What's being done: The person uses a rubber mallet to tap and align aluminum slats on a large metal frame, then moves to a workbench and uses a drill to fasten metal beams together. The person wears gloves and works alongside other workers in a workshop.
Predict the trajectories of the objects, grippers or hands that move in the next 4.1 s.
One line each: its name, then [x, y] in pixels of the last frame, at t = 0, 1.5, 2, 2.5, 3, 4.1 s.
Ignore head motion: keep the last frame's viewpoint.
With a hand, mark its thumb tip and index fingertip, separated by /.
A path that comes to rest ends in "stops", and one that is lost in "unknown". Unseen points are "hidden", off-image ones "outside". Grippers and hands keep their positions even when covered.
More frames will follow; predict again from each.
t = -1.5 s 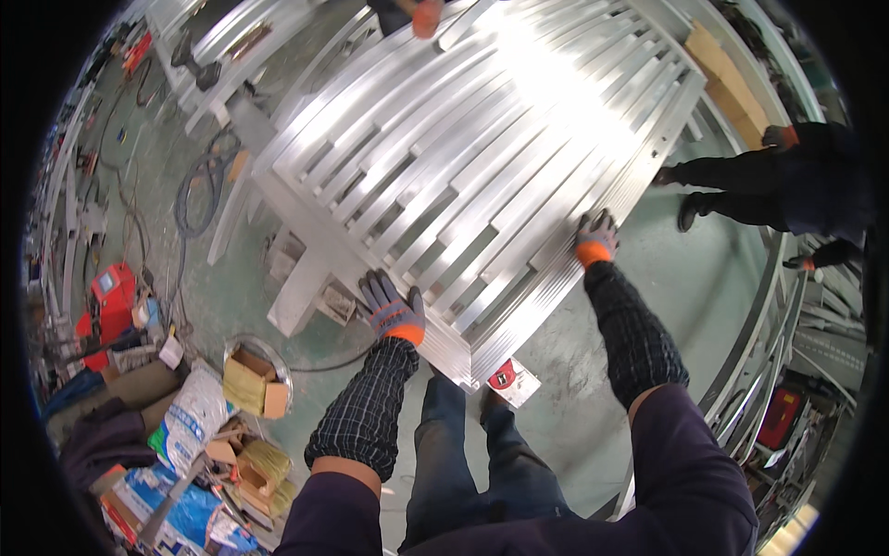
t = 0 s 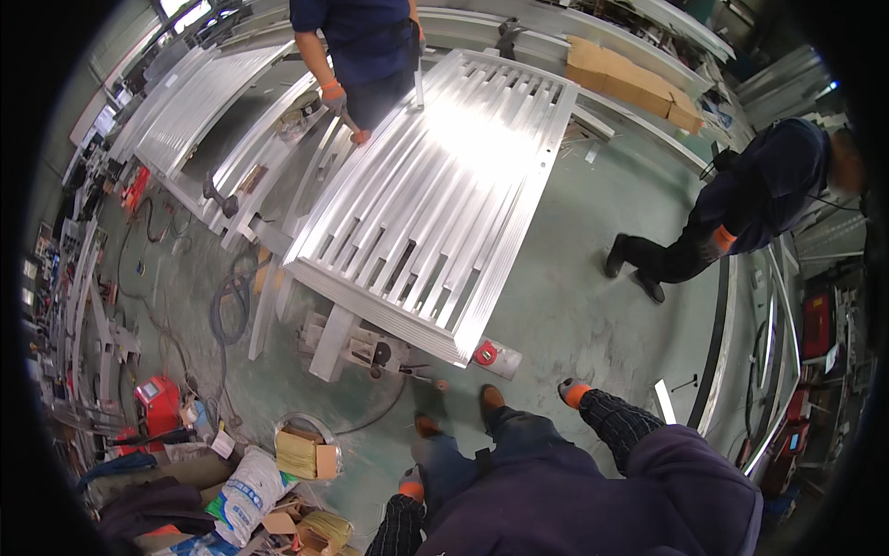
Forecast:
left hand: [419, 462]/[422, 465] [336, 455]/[329, 451] [312, 431]/[310, 428] [303, 421]/[308, 420] [314, 422]/[317, 426] [304, 443]/[303, 443]
right hand: [561, 386]/[565, 390] [447, 384]/[453, 390] [439, 416]/[445, 420] [439, 419]/[445, 425] [436, 426]/[442, 430] [426, 426]/[431, 429]

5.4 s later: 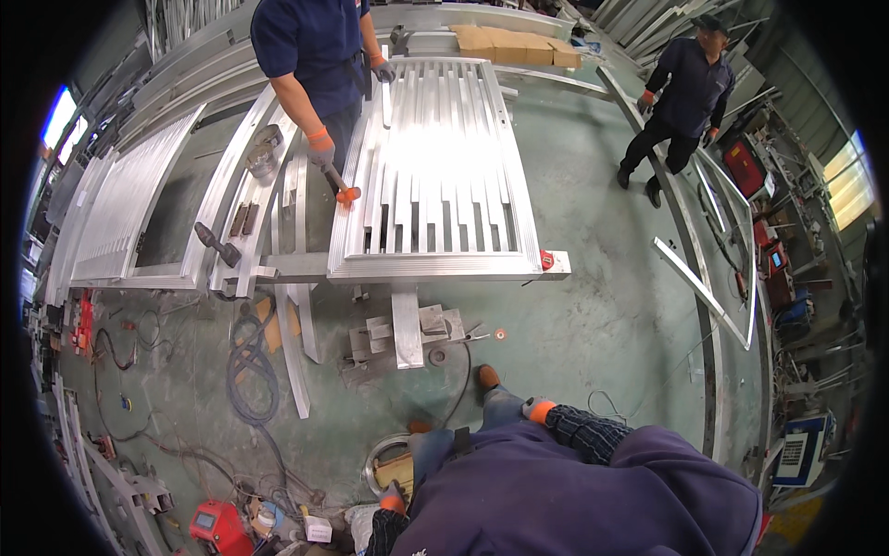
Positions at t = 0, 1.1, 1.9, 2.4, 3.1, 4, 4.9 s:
left hand: [395, 473]/[399, 476] [385, 419]/[387, 428] [330, 473]/[336, 475] [352, 483]/[346, 481] [339, 483]/[341, 481] [278, 485]/[286, 488] [172, 463]/[179, 466]
right hand: [527, 399]/[532, 401] [513, 371]/[519, 375] [388, 382]/[397, 386] [398, 341]/[406, 345] [327, 339]/[334, 344] [226, 360]/[232, 356] [152, 359]/[154, 357]

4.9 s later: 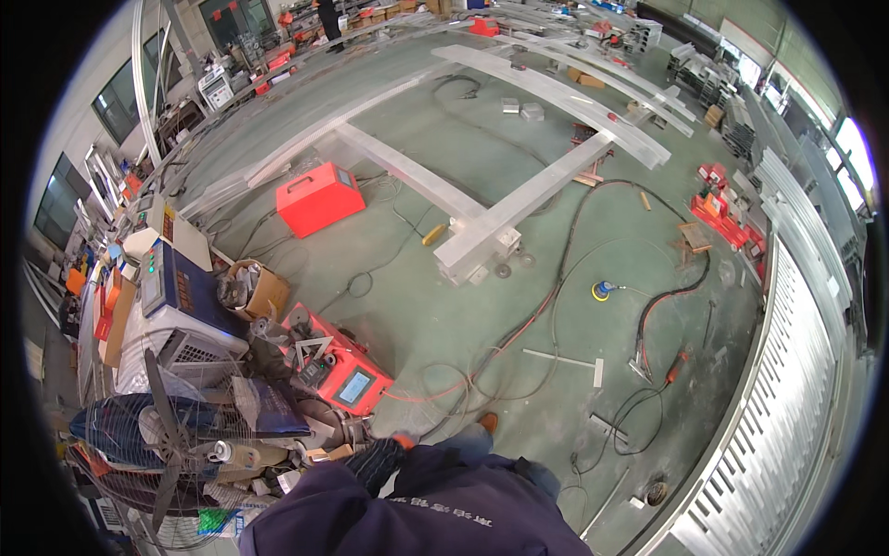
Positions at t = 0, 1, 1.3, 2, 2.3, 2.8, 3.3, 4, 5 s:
left hand: [413, 448]/[411, 442] [527, 312]/[523, 316] [546, 269]/[542, 268] [598, 200]/[591, 204] [632, 200]/[632, 206] [658, 186]/[659, 192] [653, 159]/[653, 164] [670, 142]/[665, 146] [613, 134]/[608, 143]
right hand: [549, 518]/[555, 511] [663, 303]/[659, 307] [663, 303]/[661, 308] [681, 261]/[679, 269] [712, 232]/[709, 235] [720, 240]/[718, 243] [729, 230]/[728, 232] [696, 147]/[696, 151] [678, 140]/[679, 144]

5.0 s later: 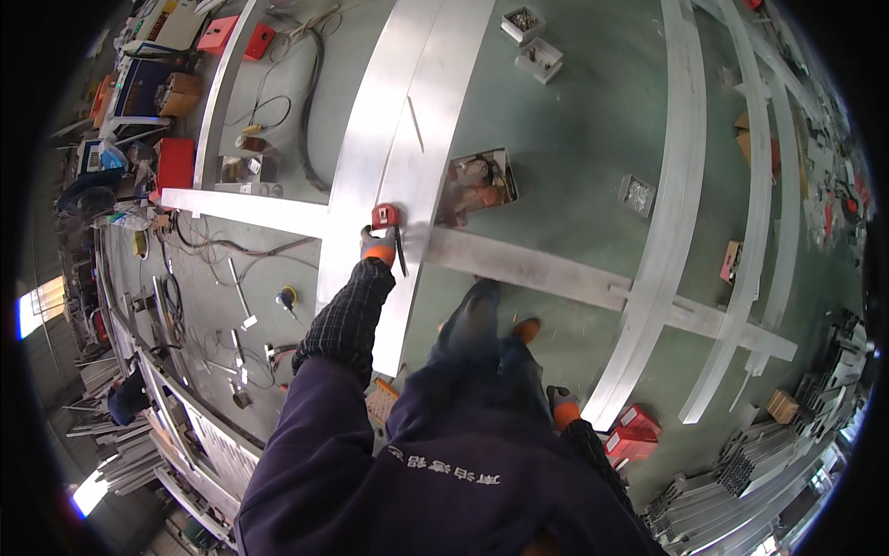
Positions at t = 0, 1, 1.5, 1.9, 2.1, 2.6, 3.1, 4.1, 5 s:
left hand: [396, 231]/[371, 231] [393, 209]/[371, 195] [393, 213]/[379, 203] [399, 213]/[387, 205] [408, 211]/[397, 203] [403, 204]/[386, 199] [407, 210]/[380, 190] outside outside
right hand: [547, 389]/[547, 389] [545, 369]/[545, 370] [579, 374]/[571, 376] [583, 391]/[579, 385] [587, 377]/[587, 370] [587, 341]/[586, 331] [614, 317]/[621, 315] [659, 139]/[694, 138] [652, 130]/[684, 132]

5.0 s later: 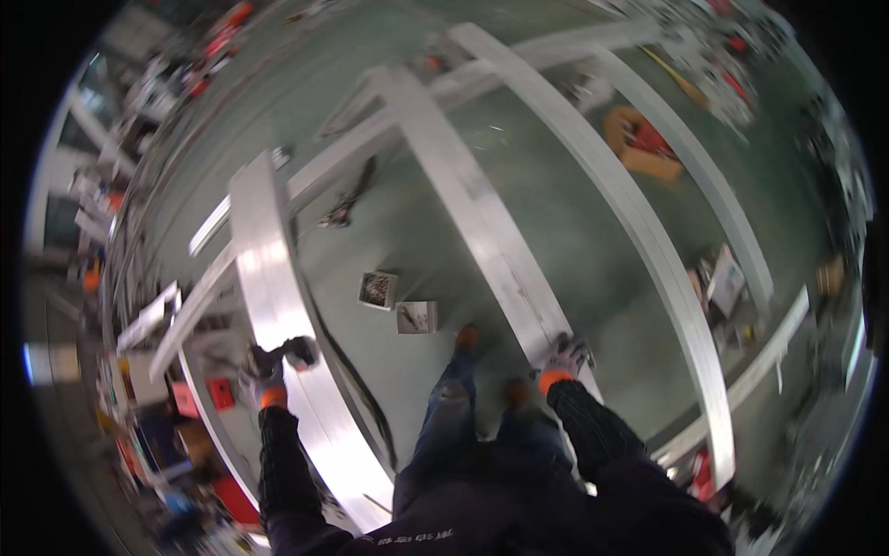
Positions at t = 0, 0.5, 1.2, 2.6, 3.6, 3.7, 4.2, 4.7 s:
black cordless drill: [281, 356] [289, 362] [536, 411] [530, 385] [472, 298] stops
left hand: [276, 369]/[244, 362] [295, 348]/[290, 335] [495, 417]/[521, 383] [513, 382]/[544, 343] [480, 310]/[480, 274] stops
right hand: [531, 370]/[560, 330] [503, 352]/[528, 328] [527, 464]/[578, 438] [518, 404]/[525, 387] [459, 333]/[483, 317] [458, 332]/[482, 317] stops

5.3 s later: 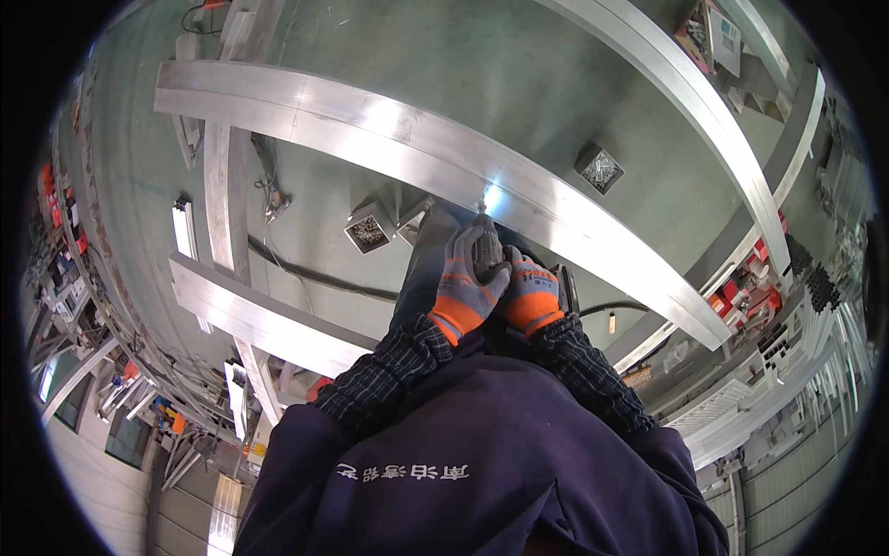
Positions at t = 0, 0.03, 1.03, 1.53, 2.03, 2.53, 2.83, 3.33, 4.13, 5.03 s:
left hand: [506, 270]/[483, 228] [506, 270]/[483, 228] [438, 187]/[464, 188] [456, 186]/[478, 193] [459, 193]/[468, 191] [463, 196]/[476, 205] [465, 193]/[476, 206] [464, 195]/[475, 210] [467, 196]/[475, 211] [509, 255]/[501, 251]

